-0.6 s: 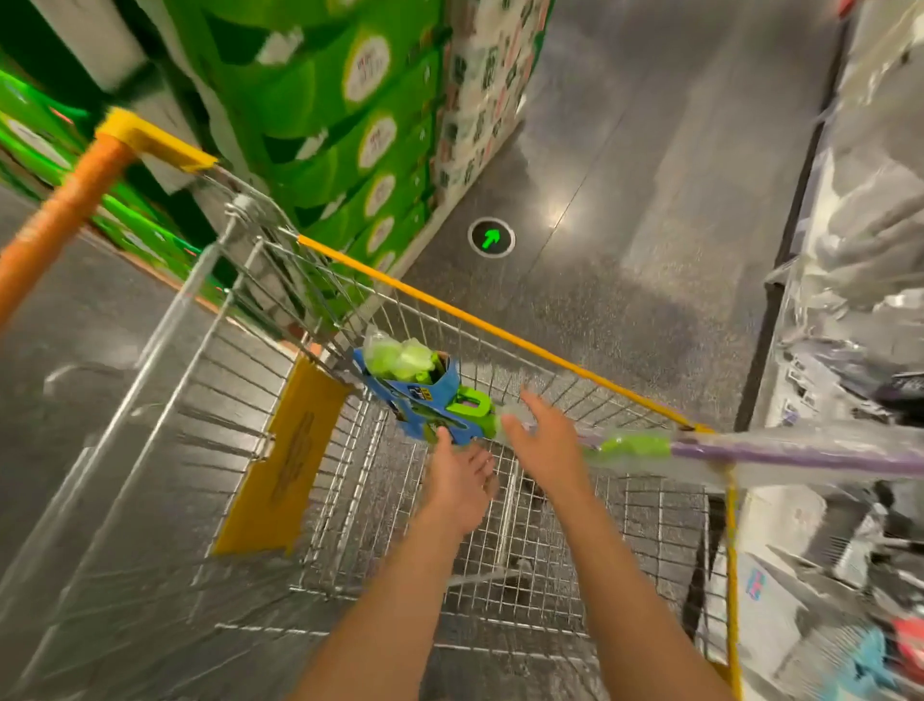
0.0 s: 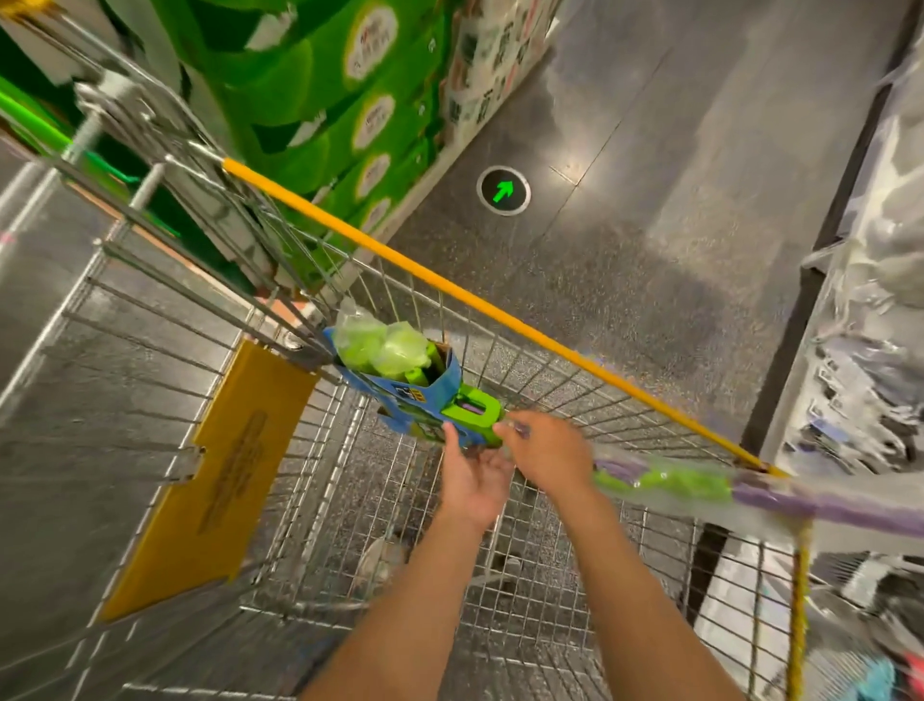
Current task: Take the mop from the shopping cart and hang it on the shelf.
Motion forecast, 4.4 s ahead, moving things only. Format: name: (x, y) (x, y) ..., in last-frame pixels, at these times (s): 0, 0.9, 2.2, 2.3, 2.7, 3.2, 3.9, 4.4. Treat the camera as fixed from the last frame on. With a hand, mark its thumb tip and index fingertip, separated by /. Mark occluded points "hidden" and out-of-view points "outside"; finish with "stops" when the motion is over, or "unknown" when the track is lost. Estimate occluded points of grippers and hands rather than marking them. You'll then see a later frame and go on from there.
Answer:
green sponge mop in blue packaging with purple handle: (505, 428) (515, 500) hidden hidden hidden hidden hidden hidden
left hand: (455, 419)/(500, 423) (451, 467)/(487, 460) unknown
right hand: (492, 420)/(502, 423) (494, 460)/(499, 447) unknown

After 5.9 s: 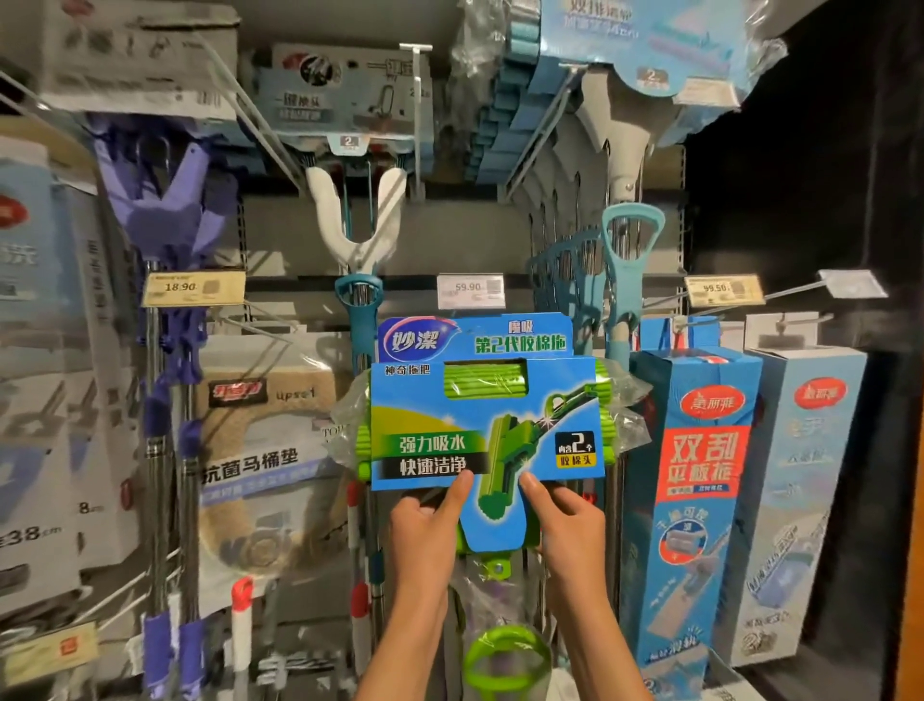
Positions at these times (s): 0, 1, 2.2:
green sponge mop in blue packaging with purple handle: (495, 565) (487, 538) (472, 546)
left hand: (468, 472)/(459, 499) (461, 453)/(456, 473) (446, 498)/(443, 525)
right hand: (521, 476)/(521, 499) (504, 455)/(501, 476) (497, 508)/(501, 495)

